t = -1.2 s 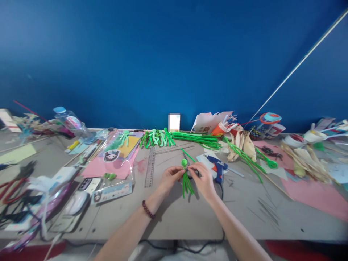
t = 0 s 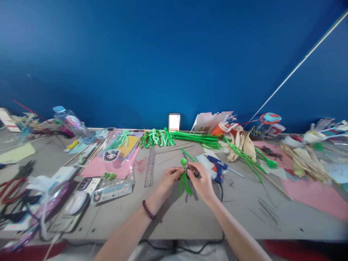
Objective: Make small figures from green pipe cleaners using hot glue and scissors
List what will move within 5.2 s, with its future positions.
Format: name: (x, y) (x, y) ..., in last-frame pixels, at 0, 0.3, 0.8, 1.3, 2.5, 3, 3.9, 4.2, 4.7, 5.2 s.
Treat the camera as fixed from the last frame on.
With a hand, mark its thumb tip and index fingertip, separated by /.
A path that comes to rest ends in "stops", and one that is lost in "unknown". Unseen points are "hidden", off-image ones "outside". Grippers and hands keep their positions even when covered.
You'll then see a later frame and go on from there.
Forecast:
left hand: (185, 170)/(184, 171) (184, 168)/(182, 168) (183, 169)/(181, 168) (183, 168)/(180, 169) (183, 168)/(181, 171) (185, 170)/(182, 165) (183, 168)/(181, 169) (185, 170)/(182, 165) (184, 171)/(179, 158) (182, 171)/(183, 164)
right hand: (190, 170)/(188, 165) (190, 169)/(191, 165) (183, 174)/(185, 176) (183, 175)/(185, 177) (183, 176)/(185, 177) (184, 174)/(186, 176) (183, 175)/(186, 177) (185, 172)/(187, 175) (187, 170)/(189, 174) (188, 170)/(190, 173)

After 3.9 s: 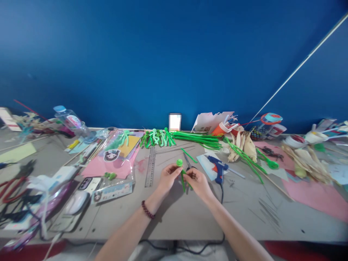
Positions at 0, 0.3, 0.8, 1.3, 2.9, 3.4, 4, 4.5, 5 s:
green pipe cleaner figure: (182, 174) (184, 173) (186, 171) (187, 169) (189, 168) (188, 168) (184, 172) (182, 173) (181, 175)
left hand: (183, 168)/(181, 170) (185, 170)/(182, 165) (185, 171)/(179, 158) (182, 172)/(183, 165) (178, 166)/(179, 168) (173, 162)/(174, 172) (184, 169)/(186, 168) (182, 169)/(181, 169) (181, 170)/(179, 172)
right hand: (183, 175)/(186, 177) (185, 172)/(188, 176) (187, 171)/(190, 174) (188, 170)/(191, 173) (190, 168)/(191, 172) (189, 169)/(191, 172) (185, 172)/(184, 174) (183, 174)/(181, 176) (182, 176)/(180, 178)

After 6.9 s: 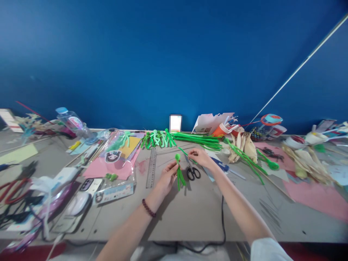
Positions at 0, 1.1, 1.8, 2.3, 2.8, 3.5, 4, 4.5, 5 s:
green pipe cleaner figure: (179, 171) (181, 170) (180, 168) (177, 166) (178, 167) (179, 166) (178, 165) (172, 162) (172, 160)
short green pipe cleaner piece: (188, 154) (189, 145) (186, 147) stops
long green pipe cleaner: hidden hidden hidden hidden (194, 136) (195, 132) (202, 147) (207, 153) (203, 154)
left hand: (179, 166)/(178, 162) (182, 163)/(182, 165) (183, 162)/(182, 161) (181, 161)/(180, 160) (181, 161)/(181, 160) (180, 161)/(180, 160) (178, 161)/(177, 158) (175, 158)/(173, 154) (175, 158)/(172, 155)
right hand: (189, 155)/(189, 156) (195, 147)/(192, 146) (190, 142)/(186, 141) (186, 133)/(183, 132) (185, 133)/(183, 132) (184, 126)/(182, 126) (192, 144)/(185, 142) (190, 149)/(187, 151) (186, 151)/(183, 151)

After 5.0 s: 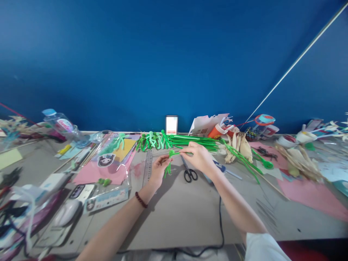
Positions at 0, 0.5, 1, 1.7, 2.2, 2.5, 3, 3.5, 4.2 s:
long green pipe cleaner: (200, 155) (199, 158) (198, 156) (200, 164) (171, 191) stops
left hand: (171, 160)/(169, 157) (168, 161)/(166, 157) (167, 160)/(165, 157) (169, 161)/(170, 160) (168, 162)/(170, 161) (169, 162)/(172, 162) (169, 160)/(170, 159) (170, 160)/(171, 161) (172, 162)/(173, 162)
right hand: (183, 153)/(180, 153) (179, 156)/(176, 156) (183, 155)/(181, 157) (185, 170)/(180, 174) (177, 160)/(175, 153) (175, 160)/(170, 157) (176, 157)/(170, 155) (174, 158)/(169, 156) (178, 159)/(171, 154)

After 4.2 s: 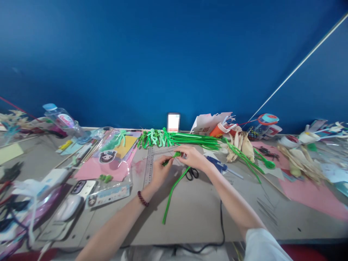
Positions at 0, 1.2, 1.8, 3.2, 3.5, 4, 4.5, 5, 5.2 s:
green pipe cleaner figure: (172, 158) (171, 161) (171, 159) (172, 164) (174, 164) (172, 164) (172, 165) (172, 168) (172, 168)
right hand: (179, 157)/(173, 152) (177, 156)/(171, 156) (176, 158)/(174, 156) (177, 153)/(173, 151) (181, 148)/(175, 148) (177, 155)/(173, 150) (177, 157)/(173, 152) (178, 160)/(176, 161) (178, 161)/(176, 161)

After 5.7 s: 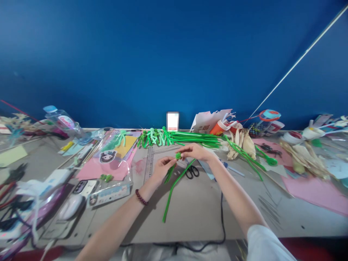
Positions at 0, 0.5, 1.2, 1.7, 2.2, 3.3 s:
right hand: (180, 156)/(175, 153) (179, 156)/(176, 155) (180, 153)/(176, 150) (181, 154)/(177, 153) (178, 157)/(174, 157) (175, 158)/(170, 160)

